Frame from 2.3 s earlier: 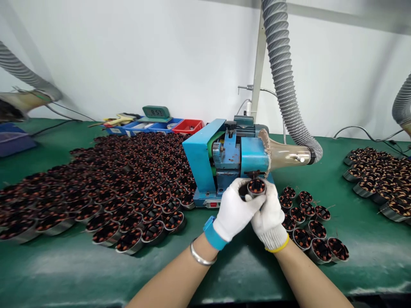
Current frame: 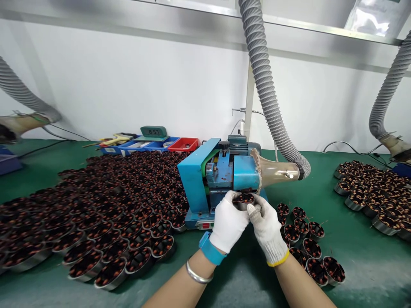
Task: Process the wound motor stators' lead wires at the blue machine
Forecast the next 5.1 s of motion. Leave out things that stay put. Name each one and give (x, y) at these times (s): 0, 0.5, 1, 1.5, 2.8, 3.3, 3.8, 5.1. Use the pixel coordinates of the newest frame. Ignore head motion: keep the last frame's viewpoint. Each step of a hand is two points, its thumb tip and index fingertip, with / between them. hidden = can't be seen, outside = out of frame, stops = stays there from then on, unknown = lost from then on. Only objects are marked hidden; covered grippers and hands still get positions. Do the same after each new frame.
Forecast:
copper-wound motor stator: (243, 201) (244, 217) (240, 204) (244, 200) (125, 276) hidden hidden hidden
copper-wound motor stator: (85, 267) (85, 267) (85, 267) (85, 267) (85, 267) (85, 267) (72, 279) (247, 201)
left hand: (255, 208)/(246, 198) (255, 223)/(243, 207) (247, 209)/(236, 201) (249, 203)/(238, 198) (114, 275)/(131, 264) unknown
right hand: (248, 204)/(248, 194) (245, 221)/(247, 203) (240, 207)/(240, 197) (245, 201)/(245, 195) (228, 259)/(228, 240) unknown

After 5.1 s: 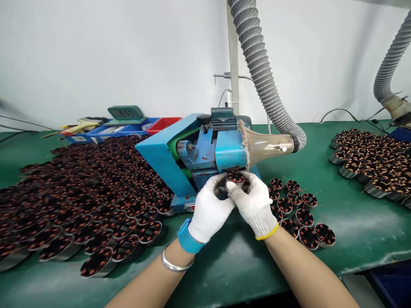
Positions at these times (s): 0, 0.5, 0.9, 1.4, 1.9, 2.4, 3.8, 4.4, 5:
copper-wound motor stator: (235, 181) (237, 181) (237, 179) (229, 197) (223, 185) (227, 180) (231, 181) (227, 204) (227, 203)
left hand: (238, 192)/(230, 176) (238, 194)/(232, 175) (239, 192)/(233, 174) (236, 210)/(231, 184) (234, 194)/(219, 180) (238, 187)/(225, 177) (242, 186)/(229, 175) (239, 206)/(223, 190) (238, 203)/(226, 189)
right hand: (228, 183)/(233, 174) (231, 183)/(238, 175) (231, 181)/(238, 174) (228, 208)/(229, 178) (225, 190)/(228, 178) (232, 183)/(231, 175) (237, 183)/(234, 172) (242, 194)/(236, 193) (256, 177)/(253, 182)

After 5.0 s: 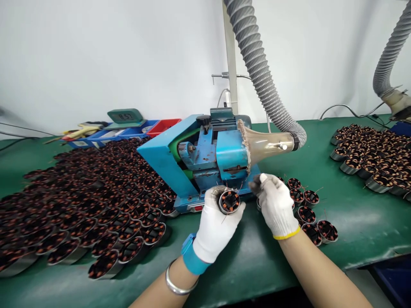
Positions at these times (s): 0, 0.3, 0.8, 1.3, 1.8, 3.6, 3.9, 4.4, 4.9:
copper-wound motor stator: (229, 202) (228, 188) (231, 180) (234, 181) (218, 196) hidden hidden hidden hidden
copper-wound motor stator: (104, 265) (104, 265) (104, 265) (104, 265) (104, 265) (104, 267) (116, 284) (233, 188) (234, 181)
left hand: (240, 202)/(228, 189) (240, 193)/(228, 179) (244, 186)/(231, 176) (244, 185)/(232, 175) (229, 196)/(223, 187) (117, 267)/(103, 261) (135, 280)/(123, 259) (236, 197)/(229, 179) (236, 189)/(235, 174)
right hand: (257, 176)/(254, 181) (224, 201)/(229, 180) (224, 194)/(231, 175) (228, 191)/(236, 175) (215, 227)/(230, 189) unknown

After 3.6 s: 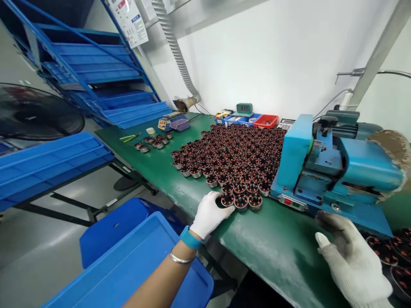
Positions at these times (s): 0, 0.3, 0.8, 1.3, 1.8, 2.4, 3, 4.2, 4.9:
copper-wound motor stator: (226, 201) (240, 219) (350, 208) (355, 201) (358, 203) (337, 210) (352, 199) (355, 206) (347, 199)
left hand: (231, 206)/(225, 197) (248, 225)/(242, 205) (359, 222)/(345, 196) (363, 213)/(361, 195) (367, 214)/(368, 195) (357, 227)/(335, 198) (382, 218)/(358, 197) (367, 221)/(360, 200) (368, 214)/(345, 196)

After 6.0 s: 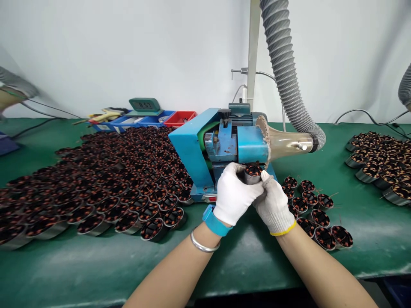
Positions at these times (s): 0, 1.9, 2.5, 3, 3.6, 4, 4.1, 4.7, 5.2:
copper-wound motor stator: (153, 229) (153, 229) (202, 236) (249, 186) (254, 175) (255, 175) (255, 178) (238, 186) (250, 184)
left hand: (262, 180)/(249, 172) (140, 245)/(126, 228) (194, 243)/(197, 241) (255, 196)/(248, 179) (260, 181)/(254, 173) (261, 180)/(254, 172) (260, 186)/(252, 174) (251, 191)/(239, 179) (261, 187)/(251, 176)
right hand: (261, 171)/(252, 171) (226, 225)/(227, 211) (219, 254)/(212, 216) (242, 192)/(250, 174) (248, 181)/(255, 167) (248, 179)/(256, 166) (247, 185)/(256, 169) (239, 207)/(247, 182) (251, 197)/(250, 177)

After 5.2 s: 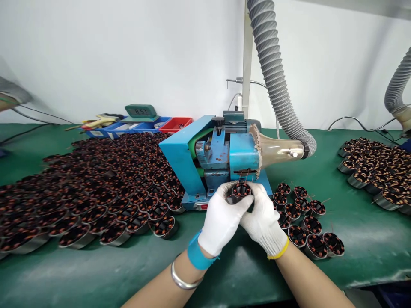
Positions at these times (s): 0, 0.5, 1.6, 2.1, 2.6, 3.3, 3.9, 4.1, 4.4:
copper-wound motor stator: (241, 192) (244, 184) (243, 184) (241, 186) (241, 181) (242, 182) (232, 205) (225, 207) (230, 202)
left hand: (251, 194)/(243, 184) (255, 182)/(246, 178) (253, 189)/(244, 181) (250, 191)/(242, 181) (252, 182)/(243, 179) (252, 182)/(244, 179) (228, 204)/(235, 201) (214, 200)/(232, 202) (241, 206)/(237, 198)
right hand: (242, 205)/(242, 184) (245, 192)/(246, 177) (244, 197)/(247, 179) (241, 197)/(241, 177) (244, 190)/(242, 175) (244, 190)/(243, 176) (227, 227)/(241, 195) (225, 236)/(241, 198) (231, 220)/(241, 193)

